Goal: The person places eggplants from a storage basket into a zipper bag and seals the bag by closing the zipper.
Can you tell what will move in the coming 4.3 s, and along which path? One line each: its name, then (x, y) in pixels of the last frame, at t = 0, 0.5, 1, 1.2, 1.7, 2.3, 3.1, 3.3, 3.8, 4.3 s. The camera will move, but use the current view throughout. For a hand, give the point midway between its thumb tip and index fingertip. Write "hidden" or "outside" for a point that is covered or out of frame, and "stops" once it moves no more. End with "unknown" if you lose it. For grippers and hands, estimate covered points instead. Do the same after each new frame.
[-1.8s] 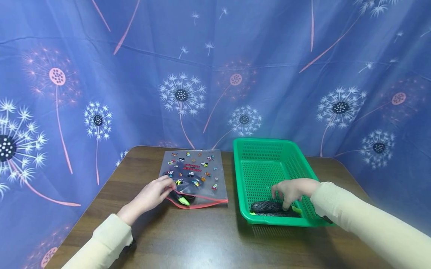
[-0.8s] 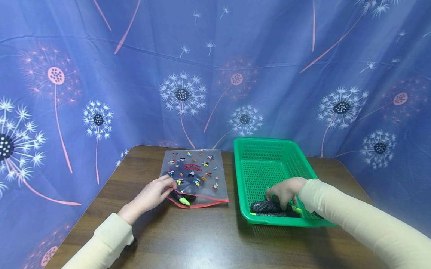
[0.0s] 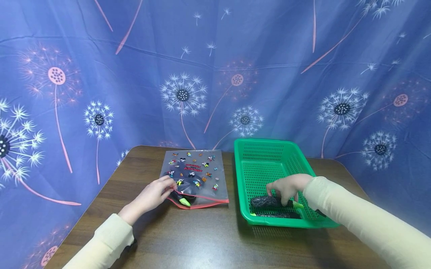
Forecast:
dark eggplant with green stem: (273, 203) (272, 195) (267, 180) (264, 174) (255, 169) (239, 168) (217, 181) (212, 187) (206, 196) (199, 199)
right hand: (282, 203) (279, 195) (274, 180) (272, 175) (263, 170) (247, 170) (225, 183) (221, 188) (214, 198) (207, 202)

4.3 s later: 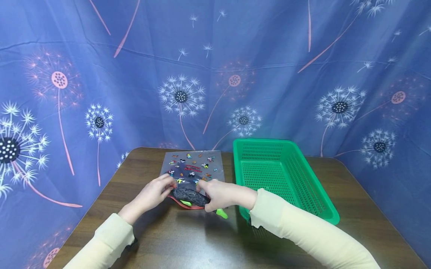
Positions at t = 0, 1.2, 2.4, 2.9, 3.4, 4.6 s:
dark eggplant with green stem: (197, 199) (189, 202) (182, 202) stops
right hand: (205, 202) (197, 208) (189, 207) (188, 205) (193, 212) (191, 207)

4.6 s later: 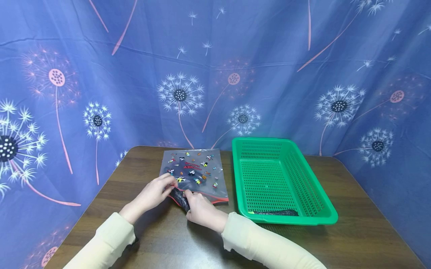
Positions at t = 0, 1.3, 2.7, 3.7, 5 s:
dark eggplant with green stem: (181, 200) (179, 196) (178, 183) (178, 173) hidden
right hand: (190, 207) (191, 209) (186, 201) (186, 195) (193, 201)

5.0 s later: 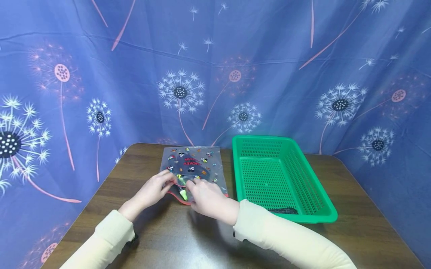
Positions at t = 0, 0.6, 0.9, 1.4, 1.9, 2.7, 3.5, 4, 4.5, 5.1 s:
dark eggplant with green stem: (278, 211) (278, 211) (278, 211) (278, 211) (278, 211) (278, 211) (278, 211) (274, 209) (275, 207) (275, 198)
right hand: (194, 199) (212, 187) (227, 184) (250, 188) (265, 195) (287, 206) (294, 214) (293, 215) (293, 210) (296, 202)

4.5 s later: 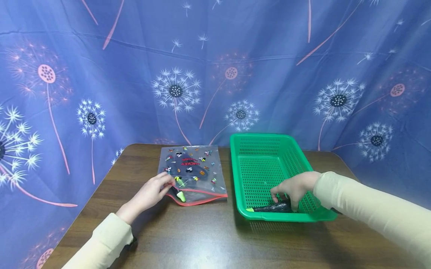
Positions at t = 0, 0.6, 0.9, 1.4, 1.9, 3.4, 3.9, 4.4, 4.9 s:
dark eggplant with green stem: (273, 208) (274, 199) (270, 191) (263, 177) (247, 173) (208, 202) (198, 203) (190, 203) (186, 203)
right hand: (293, 209) (295, 201) (291, 192) (284, 178) (267, 174) (225, 204) (216, 206) (207, 208) (199, 208)

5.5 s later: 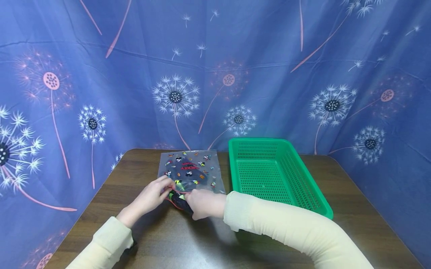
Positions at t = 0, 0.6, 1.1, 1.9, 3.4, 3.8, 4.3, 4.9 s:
dark eggplant with green stem: (183, 203) (179, 201) (177, 198) stops
right hand: (196, 212) (192, 211) (190, 209) (186, 209) (185, 210) (184, 206) (189, 208) (190, 213)

